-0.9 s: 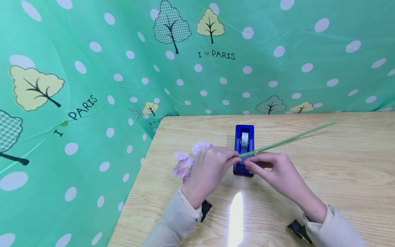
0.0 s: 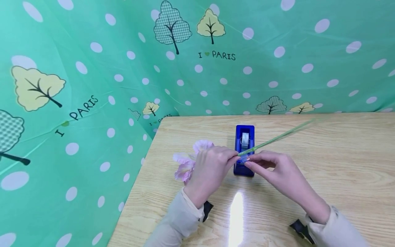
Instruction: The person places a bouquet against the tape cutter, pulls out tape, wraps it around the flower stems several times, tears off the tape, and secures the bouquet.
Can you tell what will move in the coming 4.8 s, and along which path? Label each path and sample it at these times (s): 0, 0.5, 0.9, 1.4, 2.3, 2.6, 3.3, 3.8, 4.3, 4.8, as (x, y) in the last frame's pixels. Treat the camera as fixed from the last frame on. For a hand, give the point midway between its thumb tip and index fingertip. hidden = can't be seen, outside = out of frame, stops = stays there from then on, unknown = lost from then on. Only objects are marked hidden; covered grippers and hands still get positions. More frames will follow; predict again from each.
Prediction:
pink flower bouquet with green stems: (238, 154) (239, 157) (240, 161) (240, 165) (238, 164) (237, 164) (233, 144) (243, 140) (248, 139) (253, 138)
left hand: (237, 157) (239, 160) (241, 165) (236, 167) (234, 166) (233, 164) (240, 151) (257, 176) (260, 181) (262, 180)
right hand: (245, 164) (247, 162) (247, 164) (246, 167) (250, 165) (250, 171) (249, 163) (251, 159) (250, 159) (254, 158)

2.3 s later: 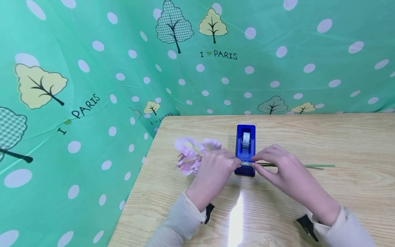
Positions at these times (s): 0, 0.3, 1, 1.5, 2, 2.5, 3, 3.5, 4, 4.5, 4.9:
pink flower bouquet with green stems: (239, 163) (239, 163) (234, 144) (244, 140) (249, 139) (255, 137) (272, 139) (297, 145) (322, 145) (332, 151) (330, 155)
left hand: (236, 165) (234, 163) (242, 151) (258, 176) (262, 181) (264, 180) (280, 176) (305, 180) (331, 178) (343, 183) (343, 187)
right hand: (251, 164) (251, 170) (251, 163) (252, 159) (252, 158) (256, 158) (272, 158) (299, 162) (325, 162) (335, 163) (335, 168)

